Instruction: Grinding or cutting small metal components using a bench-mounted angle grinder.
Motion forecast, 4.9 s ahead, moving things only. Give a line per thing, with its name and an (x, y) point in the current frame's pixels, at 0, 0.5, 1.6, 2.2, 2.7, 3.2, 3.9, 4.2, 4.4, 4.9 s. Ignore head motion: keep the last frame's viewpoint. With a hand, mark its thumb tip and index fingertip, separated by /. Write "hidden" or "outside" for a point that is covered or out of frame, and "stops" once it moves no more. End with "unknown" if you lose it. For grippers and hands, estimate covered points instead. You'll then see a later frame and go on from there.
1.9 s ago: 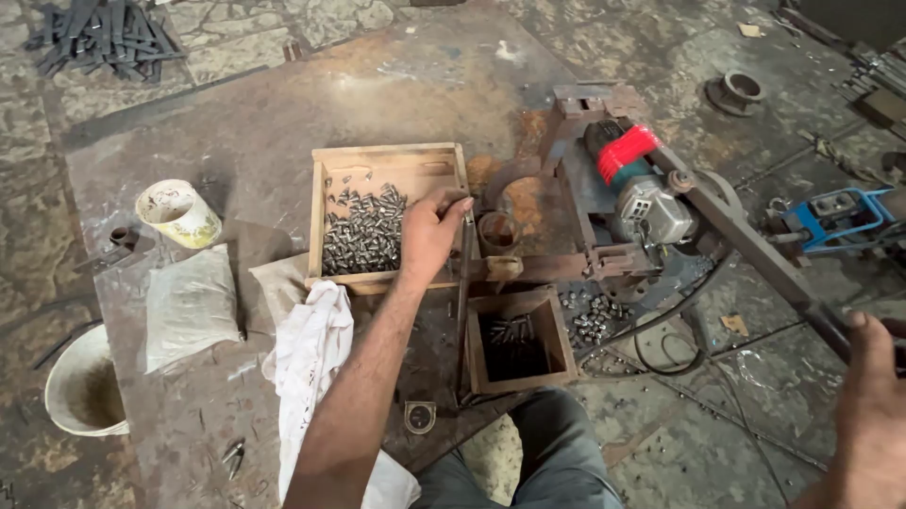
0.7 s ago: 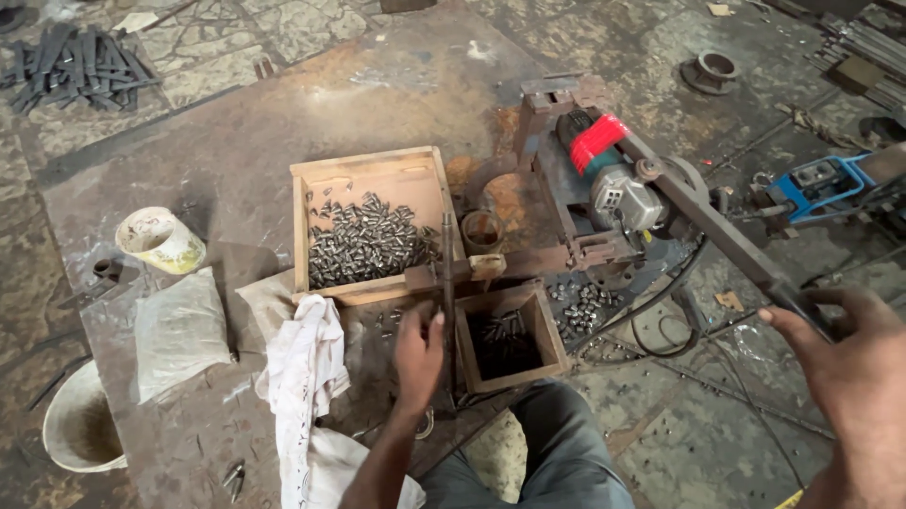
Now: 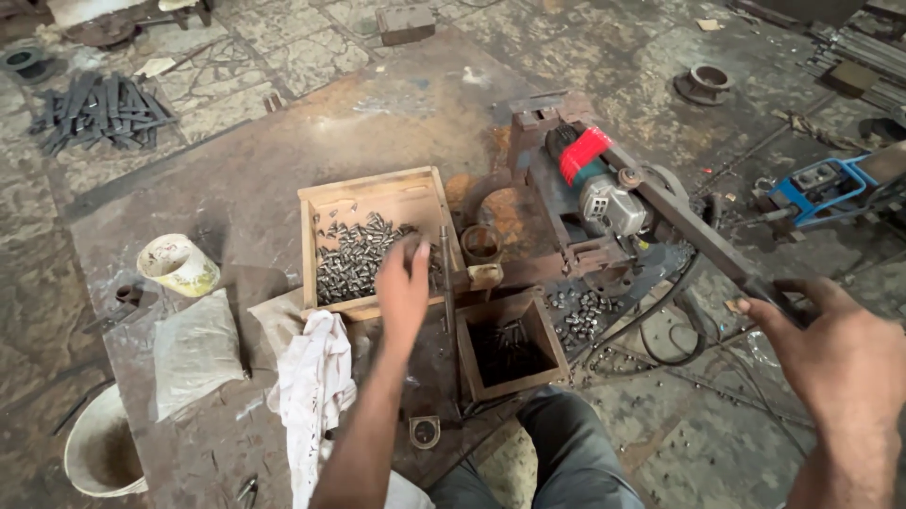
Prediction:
long steel holder rod: (452, 317) (451, 294) (446, 323) (457, 325) (437, 333) (507, 275) (529, 247) stops
angle grinder with red tape and lever handle: (633, 195) (631, 192) (638, 192) (641, 191) (636, 191) (664, 171) (679, 150) (678, 152) (676, 152) (649, 181)
left hand: (423, 246)/(414, 236) (436, 247)/(446, 257) (444, 300)/(454, 292) (453, 280)/(480, 281) (457, 364)/(454, 353) (467, 310)/(466, 294) (523, 253)/(515, 248) (529, 254)/(520, 250) (525, 257)/(518, 253) (543, 250)/(526, 246)
right hand: (744, 306)/(798, 293) (739, 305)/(788, 288) (758, 309)/(799, 301) (762, 311)/(799, 299) (758, 310)/(797, 294) (808, 228)/(878, 197) (810, 189)/(902, 147) (806, 194)/(897, 152) (804, 201)/(894, 167) (744, 292)/(786, 277)

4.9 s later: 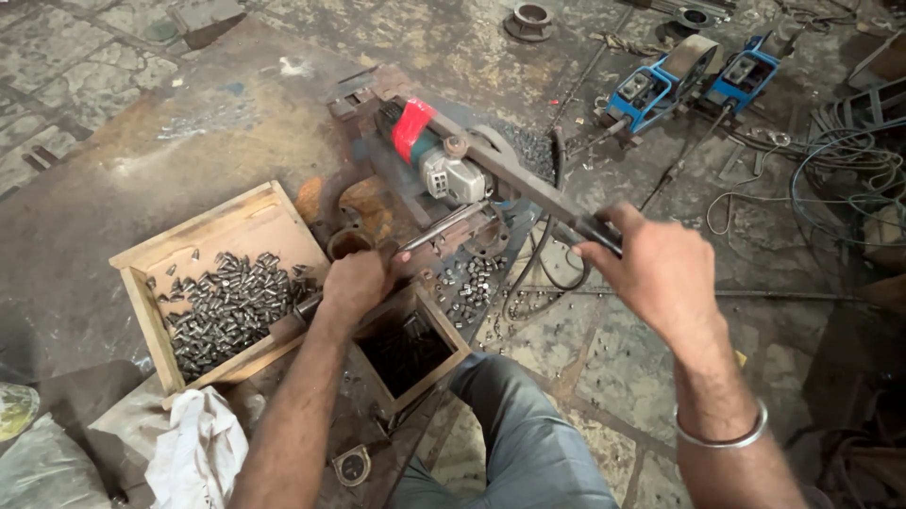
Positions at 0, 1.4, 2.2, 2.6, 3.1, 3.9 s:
right hand: (578, 250)/(606, 224) (569, 273)/(592, 253) (564, 274)/(592, 253) stops

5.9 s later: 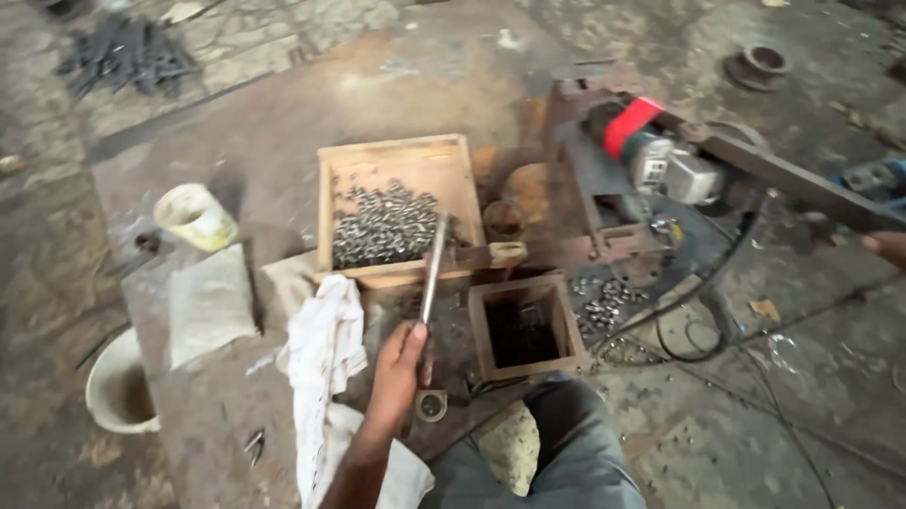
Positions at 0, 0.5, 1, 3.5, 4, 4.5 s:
long steel holder rod: (430, 294) (402, 321) (499, 333) (450, 298) (455, 302) (442, 294)
left hand: (421, 327)/(431, 333) (401, 304)/(407, 317) (497, 325)/(504, 320) (460, 324)/(451, 322) (466, 328)/(458, 317) (481, 313)/(468, 292)

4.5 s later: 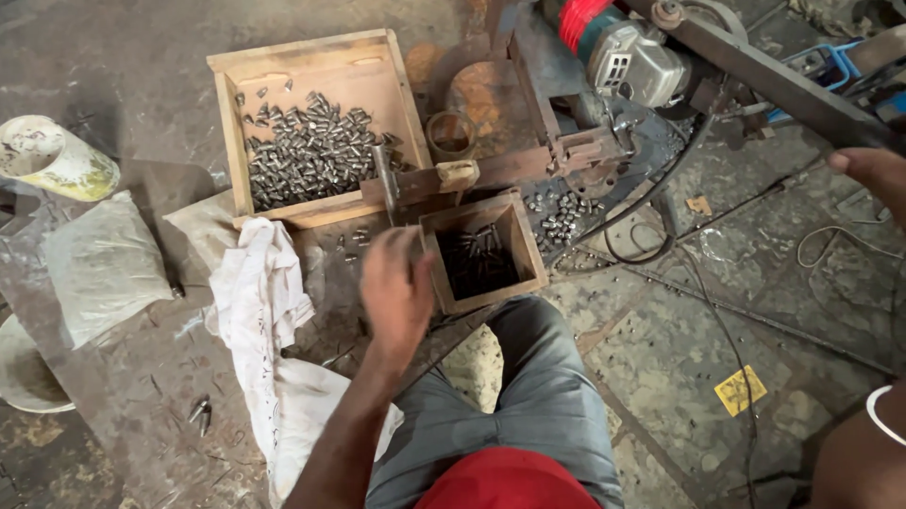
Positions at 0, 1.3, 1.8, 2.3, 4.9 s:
angle grinder with red tape and lever handle: (661, 49) (647, 63) (656, 60) hidden hidden
left hand: (434, 252)/(417, 230) (489, 246)/(490, 245) (497, 241)/(496, 240) (360, 141)/(363, 123) (395, 279)/(391, 259)
right hand: (834, 167)/(835, 181) (807, 168)/(864, 151) (821, 164)/(865, 146) unknown

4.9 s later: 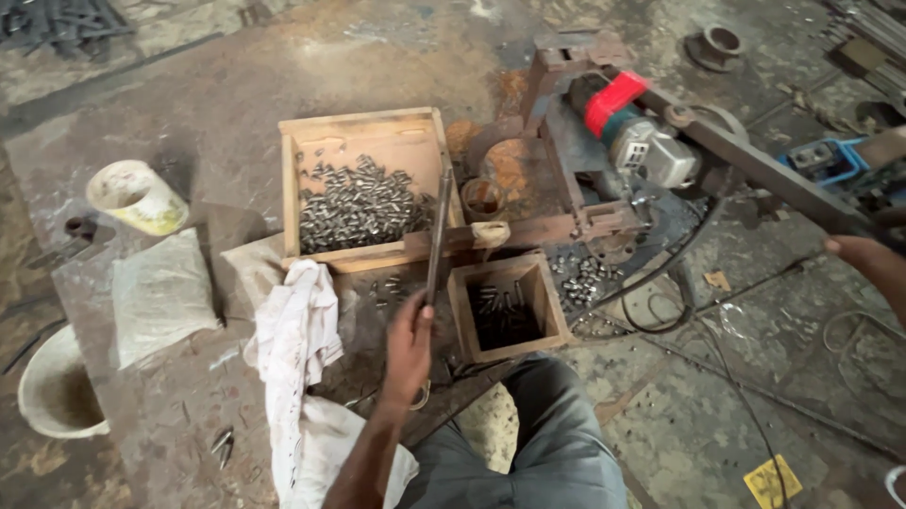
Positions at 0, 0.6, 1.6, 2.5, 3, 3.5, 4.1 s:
long steel holder rod: (435, 266) (510, 232) (524, 216) stops
angle grinder with red tape and lever handle: hidden (693, 136) (663, 148) (660, 152) (658, 152) (661, 150) (705, 121)
left hand: (428, 311)/(425, 293) (508, 239)/(500, 227) (526, 220)/(519, 212) (542, 212)/(520, 215) (542, 212)/(521, 215) (541, 211)/(522, 212) (537, 218)/(528, 210)

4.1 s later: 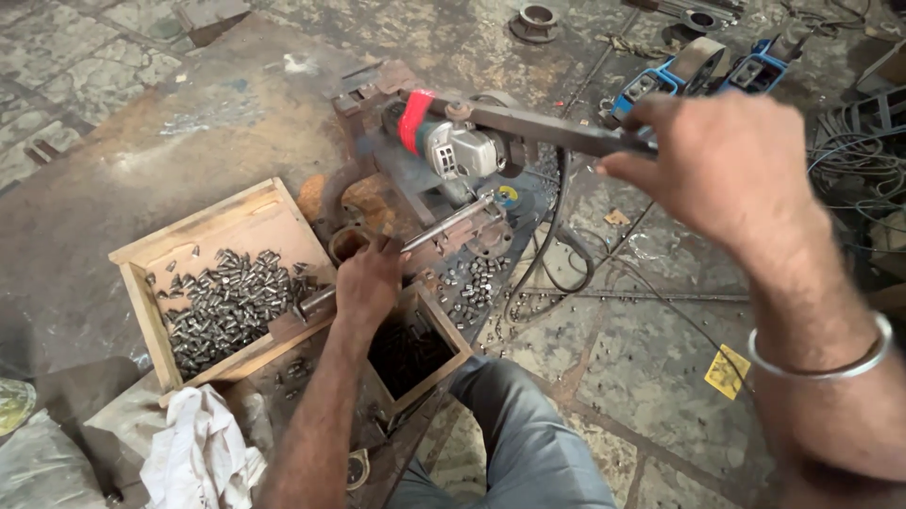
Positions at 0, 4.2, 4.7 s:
long steel holder rod: (401, 253) (309, 350) (284, 341)
angle grinder with red tape and lever handle: (477, 136) (468, 158) (445, 179)
left hand: (407, 256)/(396, 251) (340, 377)/(335, 359) (347, 363)/(336, 346)
right hand: (607, 171)/(641, 115) (603, 220)/(629, 186) (559, 288)/(584, 255)

